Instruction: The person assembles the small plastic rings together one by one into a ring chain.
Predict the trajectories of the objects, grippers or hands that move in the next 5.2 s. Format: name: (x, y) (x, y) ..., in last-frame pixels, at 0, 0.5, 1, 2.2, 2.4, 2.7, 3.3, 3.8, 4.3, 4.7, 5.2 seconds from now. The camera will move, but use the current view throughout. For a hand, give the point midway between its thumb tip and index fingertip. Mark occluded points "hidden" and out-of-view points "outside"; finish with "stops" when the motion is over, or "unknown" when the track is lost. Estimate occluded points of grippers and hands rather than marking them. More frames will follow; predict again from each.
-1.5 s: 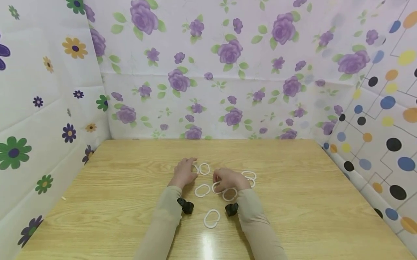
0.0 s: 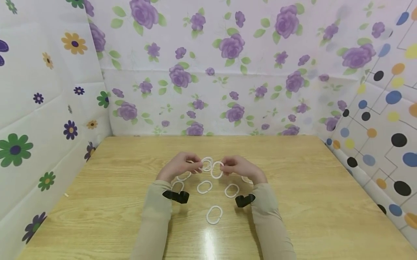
white plastic ring: (204, 166) (205, 167) (206, 167) (206, 169) (205, 169) (206, 169) (214, 181) (212, 181) (204, 175) (203, 175) (202, 172)
white plastic ring: (217, 170) (216, 170) (216, 170) (220, 174) (219, 172) (218, 165) (216, 169) (211, 169) (204, 161) (203, 161) (200, 160)
left hand: (201, 164) (201, 166) (202, 167) (202, 168) (201, 169) (201, 171) (209, 174) (209, 169) (200, 163) (198, 163) (196, 162)
right hand: (218, 168) (217, 168) (217, 166) (215, 168) (218, 167) (219, 159) (209, 158) (206, 159) (205, 169) (203, 185) (205, 185)

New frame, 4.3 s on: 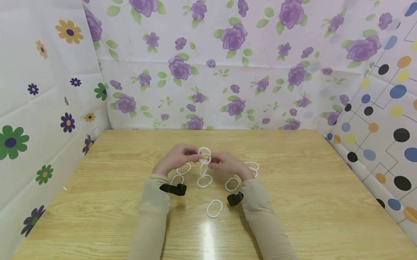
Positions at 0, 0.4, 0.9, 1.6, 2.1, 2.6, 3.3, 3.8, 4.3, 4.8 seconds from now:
white plastic ring: (205, 181) (205, 181) (207, 180) (207, 165) (210, 162) (212, 157) (213, 157) (214, 156) (213, 158) (216, 161)
right hand: (206, 163) (203, 179) (205, 179) (211, 168) (212, 164) (213, 158) (213, 157) (214, 157) stops

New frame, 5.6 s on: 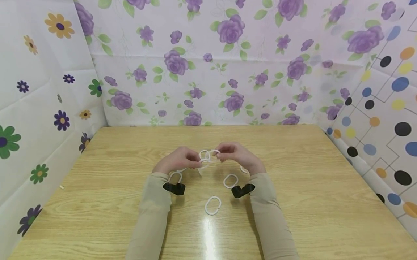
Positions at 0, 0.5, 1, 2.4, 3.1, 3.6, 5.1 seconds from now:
white plastic ring: (201, 170) (216, 177) (214, 178) (208, 176) (208, 175) (207, 175) (207, 170)
white plastic ring: (205, 161) (212, 167) (210, 169) (205, 169) (204, 169) (204, 169) (204, 162)
white plastic ring: (214, 155) (213, 155) (210, 157) (205, 156) (205, 156) (205, 156) (206, 152)
white plastic ring: hidden hidden hidden (251, 163) (250, 157) (244, 150) (216, 143)
left hand: (199, 165) (205, 160) (205, 160) (200, 156) stops
right hand: (213, 154) (212, 154) (212, 151) (249, 158) (248, 149) (244, 147) (219, 145)

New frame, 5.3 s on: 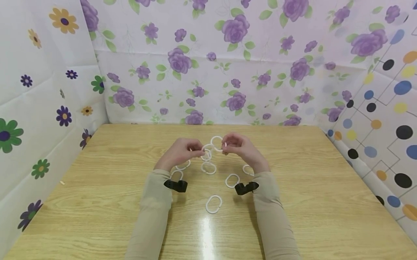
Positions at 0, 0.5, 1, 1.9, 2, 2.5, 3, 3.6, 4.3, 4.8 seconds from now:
white plastic ring: (208, 168) (208, 168) (208, 168) (210, 175) (210, 175) (212, 178) (211, 178) (210, 173) stops
white plastic ring: (206, 160) (206, 160) (207, 159) (208, 166) (208, 166) (211, 173) (209, 173) (207, 166) (207, 166) (205, 169)
white plastic ring: (207, 150) (209, 151) (208, 151) (209, 154) (208, 154) (215, 166) (211, 166) (204, 156) stops
white plastic ring: (218, 143) (213, 147) (215, 149) (220, 148) (219, 148) (216, 153) (213, 154) (207, 142) stops
white plastic ring: (207, 155) (207, 155) (207, 155) (207, 155) (207, 155) (207, 155) (207, 155) (207, 155) (216, 164) (217, 164)
right hand: (220, 145) (215, 148) (216, 147) (221, 141) (219, 142) (215, 148) (212, 146) (206, 159) (218, 168) (220, 169)

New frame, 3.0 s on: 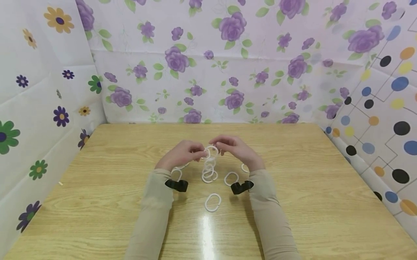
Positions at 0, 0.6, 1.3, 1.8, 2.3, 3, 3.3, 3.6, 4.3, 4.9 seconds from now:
white plastic ring: (210, 165) (202, 155) (204, 154) (204, 155) (204, 155) (204, 157) (205, 158) (206, 159) (209, 162) (210, 165)
white plastic ring: (212, 152) (205, 141) (205, 141) (206, 142) (205, 141) (208, 146) (208, 146) (209, 147) (212, 149) (212, 158)
white plastic ring: (205, 153) (205, 153) (214, 162) (216, 163) (218, 157) (219, 154) (217, 155) (217, 155) (217, 147) (215, 145)
left hand: (203, 155) (199, 144) (199, 145) (199, 145) (199, 145) (200, 148) (201, 148) (202, 148) (204, 152) (205, 155)
right hand: (211, 144) (205, 158) (217, 166) (219, 168) (219, 151) (216, 146) (215, 147) (215, 147) (218, 141) (218, 140)

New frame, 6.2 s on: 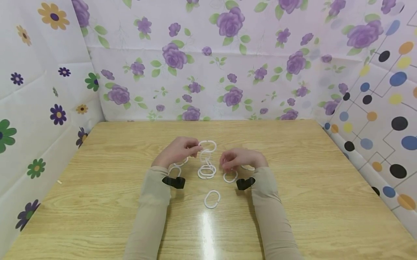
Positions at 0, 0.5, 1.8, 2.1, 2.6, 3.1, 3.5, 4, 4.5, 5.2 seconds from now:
white plastic ring: (207, 147) (207, 147) (207, 147) (208, 148) (208, 151) (208, 151) (211, 154) (212, 156) stops
white plastic ring: (230, 176) (229, 168) (220, 152) (221, 144) (222, 140) (215, 147) (216, 150) (215, 151) (215, 150) (214, 146)
left hand: (199, 149) (199, 150) (199, 151) (199, 152) (199, 154) (199, 155) (203, 158) (204, 157) (206, 156) (203, 151)
right hand: (220, 166) (222, 164) (219, 147) (221, 140) (221, 136) (214, 143) stops

